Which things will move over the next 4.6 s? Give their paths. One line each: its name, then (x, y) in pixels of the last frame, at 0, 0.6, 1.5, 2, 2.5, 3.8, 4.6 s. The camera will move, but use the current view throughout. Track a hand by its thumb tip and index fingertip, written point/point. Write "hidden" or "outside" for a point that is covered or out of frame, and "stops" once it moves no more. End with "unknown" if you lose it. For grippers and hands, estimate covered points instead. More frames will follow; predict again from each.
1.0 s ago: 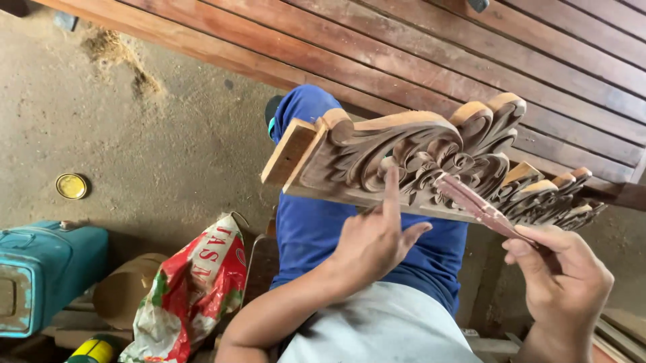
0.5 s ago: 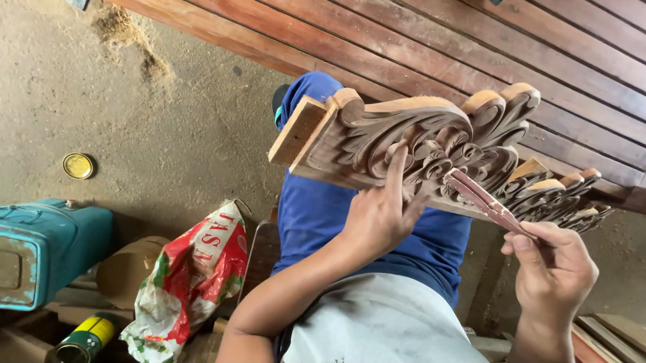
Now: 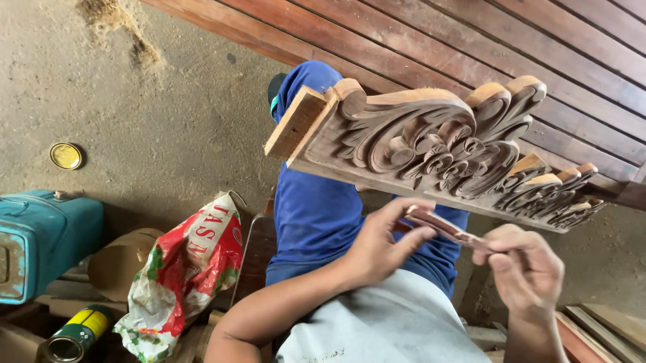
carved wooden panel: (442, 153) (442, 153) (442, 153) (442, 153) (442, 153) (442, 153) (429, 145)
folded reddish-brown sandpaper: (447, 229) (421, 219) (413, 220) (408, 217) (422, 238) (420, 225) (398, 149)
left hand: (434, 238)/(430, 199) (405, 218)/(408, 199) (402, 217)/(401, 199) (400, 217)/(388, 218) (410, 232)/(403, 199) (401, 221)/(401, 218) (326, 119)/(296, 75)
right hand: (497, 261)/(493, 249) (426, 229)/(427, 208) (427, 218)/(415, 240) (417, 216)/(430, 195) (446, 242)/(437, 235) (432, 239)/(428, 214) (399, 153)/(398, 165)

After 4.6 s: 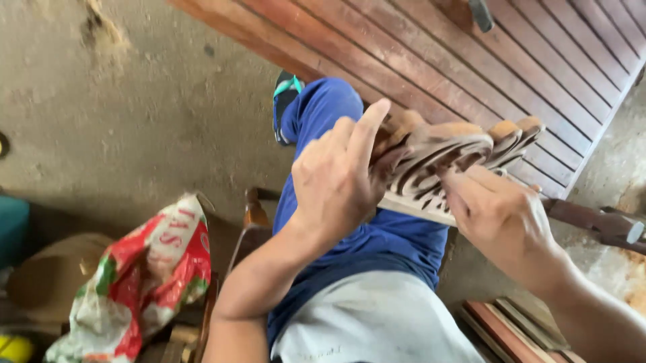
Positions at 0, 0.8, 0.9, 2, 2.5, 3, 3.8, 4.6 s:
carved wooden panel: (452, 166) (446, 170) (445, 171) (446, 173) (448, 173) (443, 170) (441, 174) (448, 169)
folded reddish-brown sandpaper: (446, 173) (468, 168) (459, 168) (444, 163) (453, 164) (451, 163) (456, 168) (456, 170)
left hand: (404, 145)/(382, 98) (408, 146)/(379, 98) (408, 145)/(379, 98) (409, 151)/(380, 99) (411, 151)/(378, 100) (411, 152)/(379, 99) (405, 154)/(373, 103) (419, 153)/(383, 101)
right hand: (448, 177)/(446, 188) (470, 175)/(453, 164) (475, 179)/(455, 177) (477, 187)/(467, 200) (517, 226)/(471, 170) (476, 185)/(469, 203) (474, 182)/(469, 189) (464, 188)/(446, 170)

